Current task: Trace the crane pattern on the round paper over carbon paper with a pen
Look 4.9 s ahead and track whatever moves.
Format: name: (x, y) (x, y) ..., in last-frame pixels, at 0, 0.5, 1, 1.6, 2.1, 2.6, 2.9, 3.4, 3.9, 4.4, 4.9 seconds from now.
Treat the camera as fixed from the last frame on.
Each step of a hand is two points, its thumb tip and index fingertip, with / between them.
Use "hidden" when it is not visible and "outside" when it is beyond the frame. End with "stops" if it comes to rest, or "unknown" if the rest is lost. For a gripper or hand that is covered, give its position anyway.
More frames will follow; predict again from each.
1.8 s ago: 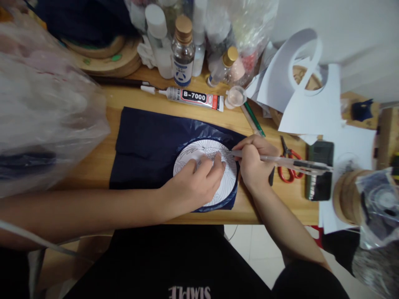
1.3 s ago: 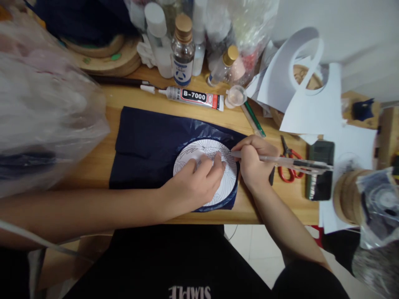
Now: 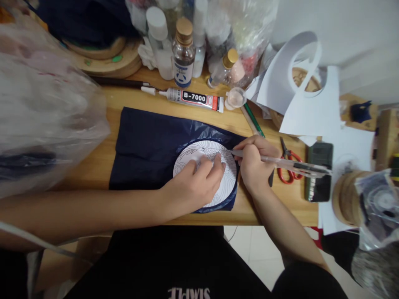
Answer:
clear plastic pen: (279, 162) (279, 162) (280, 162) (281, 161) (281, 162) (291, 157) (277, 157) (274, 157) (280, 157) (292, 152) (296, 153)
right hand: (246, 148)/(234, 151) (245, 149)/(234, 153) (245, 150)/(233, 154) (246, 149)/(234, 152) (246, 148)/(236, 150) (259, 144)/(253, 146) (247, 147)/(239, 149) (247, 146)/(237, 151) (252, 146)/(244, 150) (290, 139)/(289, 149) (292, 138)/(297, 154)

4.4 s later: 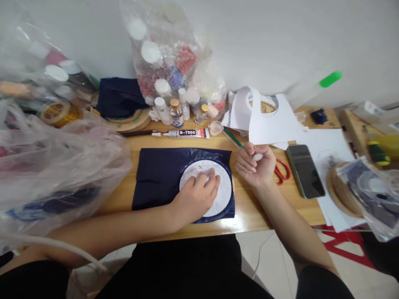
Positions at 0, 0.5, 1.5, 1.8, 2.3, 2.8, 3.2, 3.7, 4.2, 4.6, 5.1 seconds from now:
clear plastic pen: (256, 157) (259, 157) (260, 175) (259, 175) stops
right hand: (252, 149)/(254, 155) (253, 148)/(259, 157) (235, 154)/(227, 158) (234, 166)/(227, 165) stops

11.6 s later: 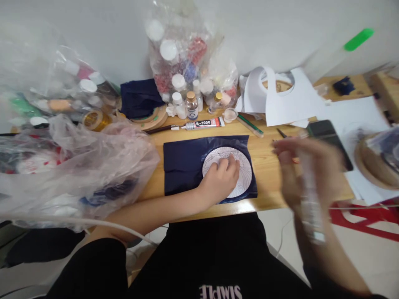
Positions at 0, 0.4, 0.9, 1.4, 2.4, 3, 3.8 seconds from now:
clear plastic pen: (310, 193) (252, 199) stops
left hand: (232, 171)/(237, 162) (233, 171)/(237, 161) (232, 170)/(237, 160) (232, 170)/(233, 163) (242, 178)/(235, 163) (241, 186)/(235, 167) (241, 199)/(236, 178)
right hand: (270, 158)/(270, 145) (242, 182)/(239, 172) stops

